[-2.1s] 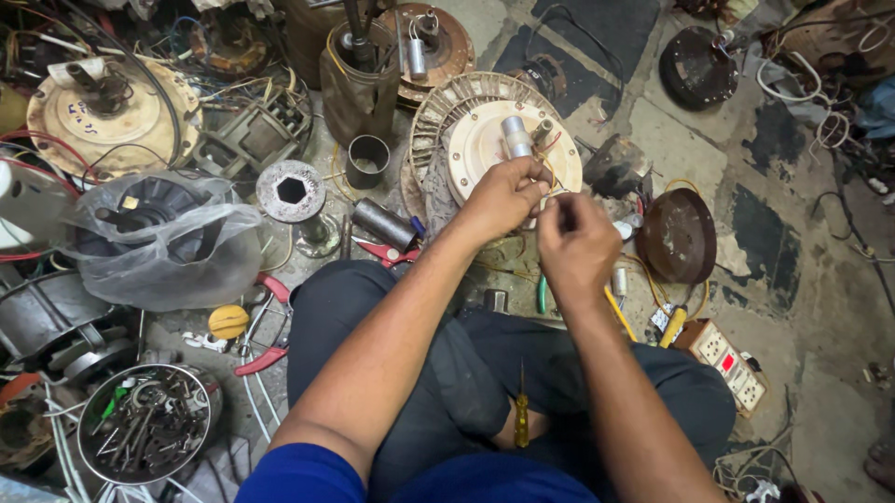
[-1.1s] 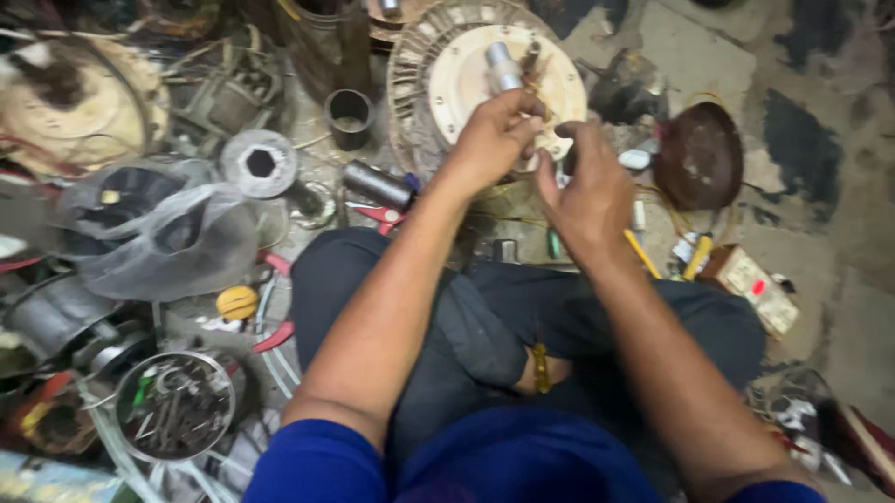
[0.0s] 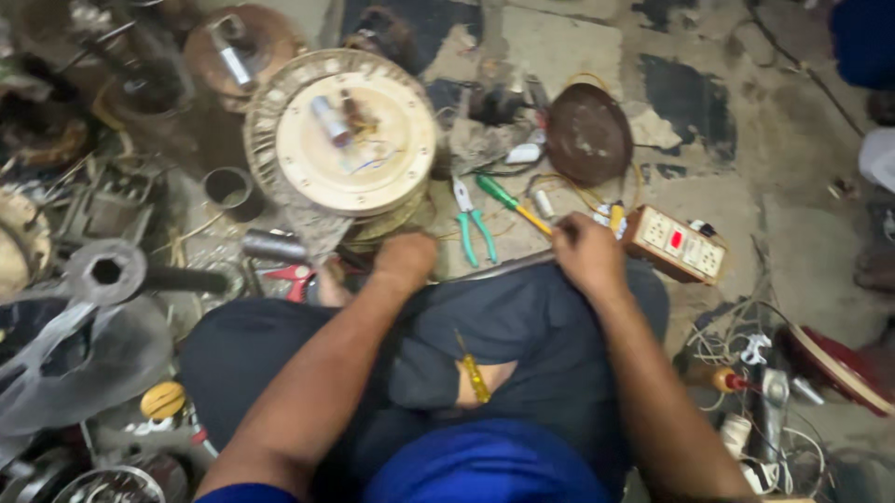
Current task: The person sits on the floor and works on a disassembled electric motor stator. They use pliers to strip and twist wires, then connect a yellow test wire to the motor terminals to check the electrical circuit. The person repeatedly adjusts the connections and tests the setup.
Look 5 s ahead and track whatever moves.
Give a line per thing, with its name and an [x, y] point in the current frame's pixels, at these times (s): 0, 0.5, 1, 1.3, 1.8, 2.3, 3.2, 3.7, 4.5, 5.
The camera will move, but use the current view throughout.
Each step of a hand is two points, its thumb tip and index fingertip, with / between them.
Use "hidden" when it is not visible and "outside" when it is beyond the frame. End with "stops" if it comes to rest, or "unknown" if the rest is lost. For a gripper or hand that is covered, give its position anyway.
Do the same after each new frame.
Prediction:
yellow twin test wire: hidden hidden [390, 282] [386, 281] [396, 333] [310, 330] [385, 376] [481, 407] [460, 443] [463, 459]
left hand: [419, 262]/[421, 258] [417, 246]/[387, 254] [311, 259]/[282, 293] [321, 288]/[296, 305] [369, 348]/[333, 365] [208, 165]/[142, 127] [144, 147]/[76, 134] [314, 292]/[250, 266] unknown
right hand: [553, 231]/[557, 227] [504, 279]/[505, 272] [450, 286]/[455, 271] [468, 269]/[473, 264] [429, 288]/[408, 277] [329, 346]/[322, 348] [524, 377]/[507, 376] [622, 399]/[604, 397] [552, 429]/[536, 421] [495, 291]/[466, 269]

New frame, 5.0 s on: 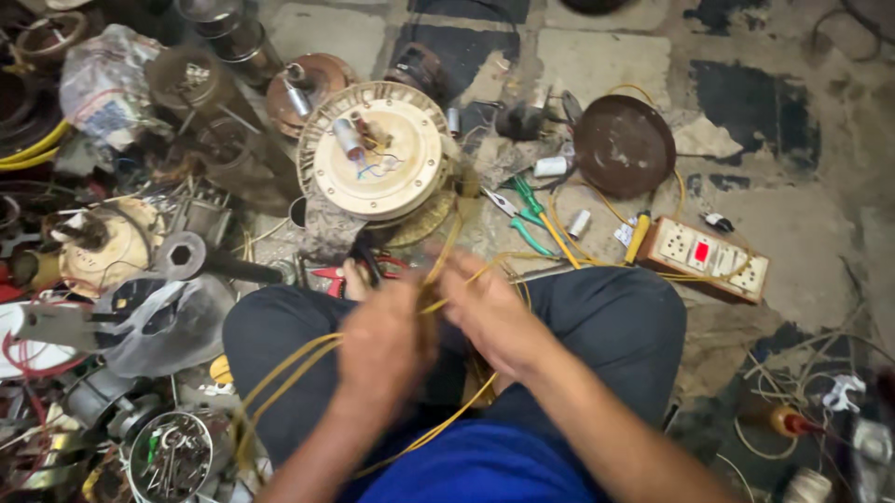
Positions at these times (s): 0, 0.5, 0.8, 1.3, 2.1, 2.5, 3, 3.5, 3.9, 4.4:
yellow twin test wire: [427, 436] [387, 435] [389, 426] [361, 414] [390, 414] [438, 355] [452, 345] [447, 346] [384, 390] [391, 417]
black and white plug: [717, 222] [717, 222] [717, 222] [717, 222] [717, 222] [709, 215] [719, 202] [688, 216] [681, 216] [670, 215]
left hand: [417, 311]/[409, 281] [434, 248]/[421, 220] [415, 237]/[420, 232] [397, 254]/[399, 260] [394, 278]/[403, 266] [328, 244]/[332, 218] [285, 232]/[297, 233] [289, 227]/[293, 223] [355, 238]/[345, 234] [384, 257]/[385, 253]
right hand: [462, 278]/[441, 260] [441, 245]/[431, 244] [397, 278]/[402, 252] [459, 205]/[452, 168] [519, 200]/[520, 192] [724, 212]/[736, 214] [729, 195]/[734, 197] [682, 220]/[686, 212] [615, 205]/[617, 198] [471, 232]/[464, 234]

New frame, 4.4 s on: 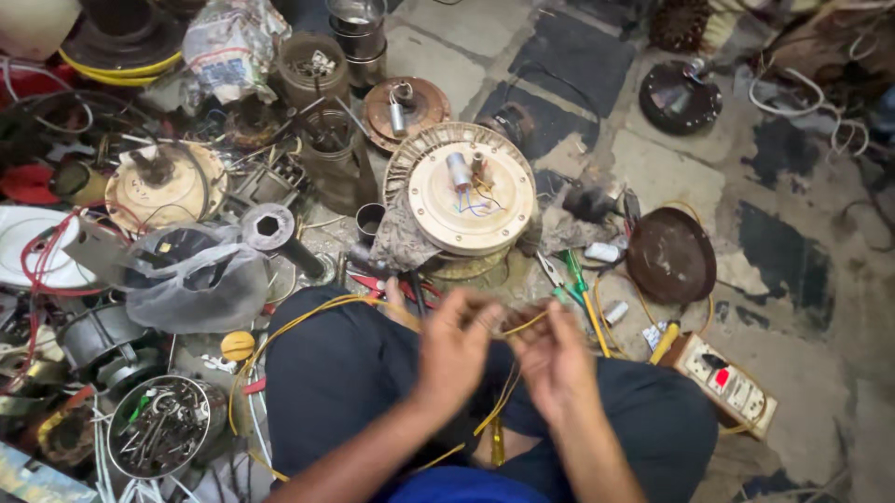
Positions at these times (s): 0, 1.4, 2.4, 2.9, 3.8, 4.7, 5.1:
yellow twin test wire: [441, 458] [423, 433] [423, 430] [425, 438] [422, 430] stops
left hand: [492, 303]/[491, 299] [448, 174]/[445, 168] [449, 177]/[446, 170] unknown
right hand: [561, 304]/[551, 302] [550, 259]/[552, 251] [550, 256]/[553, 247] [549, 256]/[551, 248] [548, 257]/[550, 249] [548, 259]/[551, 251] [560, 259]/[562, 254]

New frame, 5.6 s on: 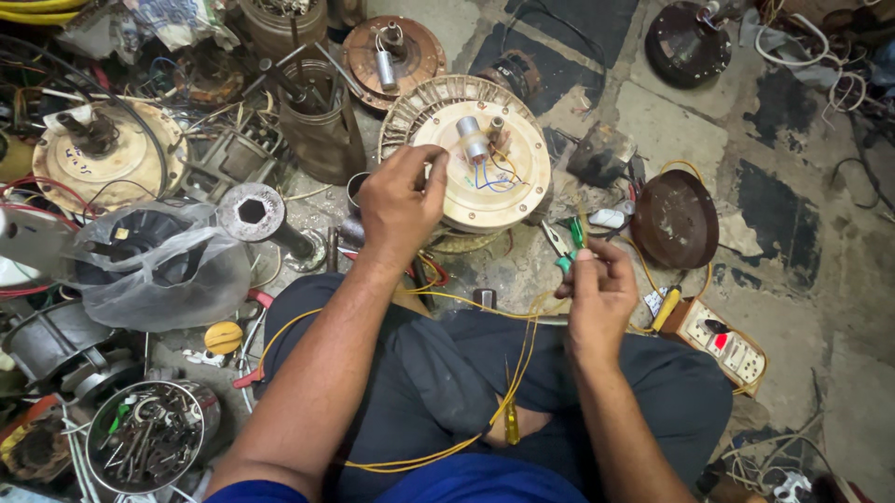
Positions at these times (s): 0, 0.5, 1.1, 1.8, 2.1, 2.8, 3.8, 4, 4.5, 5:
yellow twin test wire: [434, 456] [432, 473] [451, 485] [470, 502] [461, 502] [458, 476] [464, 468] [464, 471] [473, 469] [476, 466]
thin blue motor lead wires: [491, 177] hidden hidden hidden hidden [511, 190] [510, 191] [510, 192] [507, 192] [500, 193]
left hand: [439, 158]/[434, 152] [454, 279]/[457, 277] [468, 306]/[480, 306] [407, 237]/[413, 236] [447, 209]/[438, 193] [487, 177]/[469, 177] [503, 188]/[485, 192] [493, 182]/[473, 186] [489, 181]/[465, 185] [487, 179]/[464, 182]
right hand: [584, 254]/[585, 244] [559, 326]/[552, 317] [478, 332]/[477, 317] [689, 338]/[693, 323] [691, 333]/[698, 323] [513, 214]/[515, 210] [504, 210]/[511, 204] [509, 214]/[525, 204] [514, 198]/[520, 184] [499, 201]/[506, 188]

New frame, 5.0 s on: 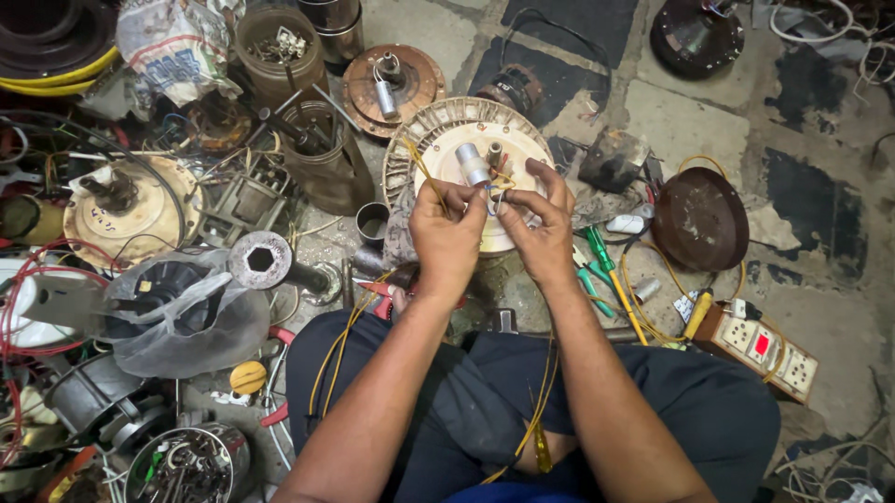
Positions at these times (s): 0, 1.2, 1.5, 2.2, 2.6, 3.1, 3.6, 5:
yellow twin test wire: [492, 475] [502, 472] [500, 474] [492, 478] [491, 481] [483, 477] [486, 481] [486, 492]
left hand: [482, 192]/[460, 197] [493, 201]/[479, 199] [491, 204]/[480, 199] [484, 196]/[466, 201] [486, 201]/[470, 201] [506, 236]/[489, 233] [508, 225]/[492, 227] [500, 204]/[475, 203]
right hand: [499, 212]/[504, 199] [500, 209]/[506, 199] [503, 210]/[507, 199] [531, 200]/[537, 206] [528, 214]/[525, 228] [534, 218]/[543, 213] [538, 204]/[531, 208] [532, 202]/[538, 189]

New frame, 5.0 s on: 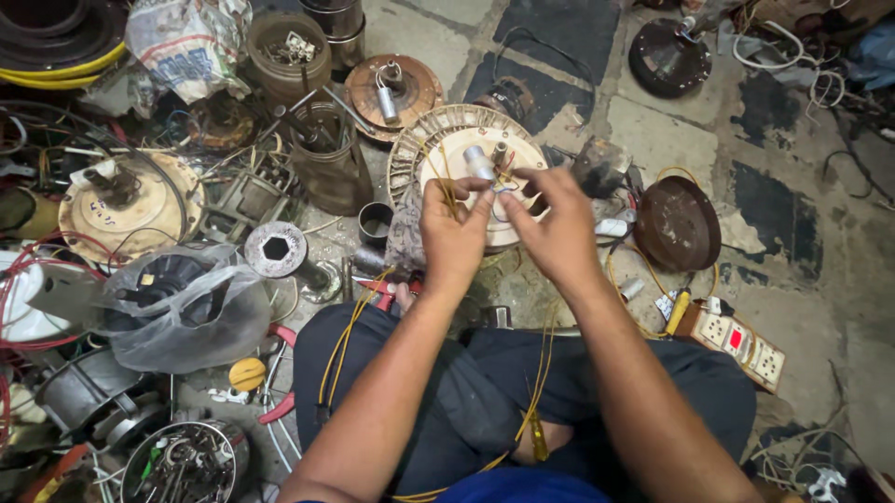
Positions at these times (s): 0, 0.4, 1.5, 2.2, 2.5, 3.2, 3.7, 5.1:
yellow twin test wire: [478, 472] [479, 473] [477, 465] [465, 463] [450, 465] [479, 459] [496, 454] [482, 464]
black and white plug: [720, 306] [720, 306] [720, 306] [720, 306] [720, 306] [718, 289] [730, 309] [752, 331]
left hand: [488, 195]/[464, 193] [494, 203]/[472, 201] [486, 218]/[473, 216] [459, 204]/[452, 199] [424, 202]/[437, 205] [412, 225]/[411, 224] [416, 223]/[415, 221] [502, 274]/[501, 268]
right hand: [520, 192]/[525, 179] [517, 196]/[517, 214] [508, 190]/[506, 203] [493, 228]/[488, 233] [526, 254]/[534, 238] [696, 283]/[708, 274] [723, 313]/[728, 306] [513, 298]/[511, 284]

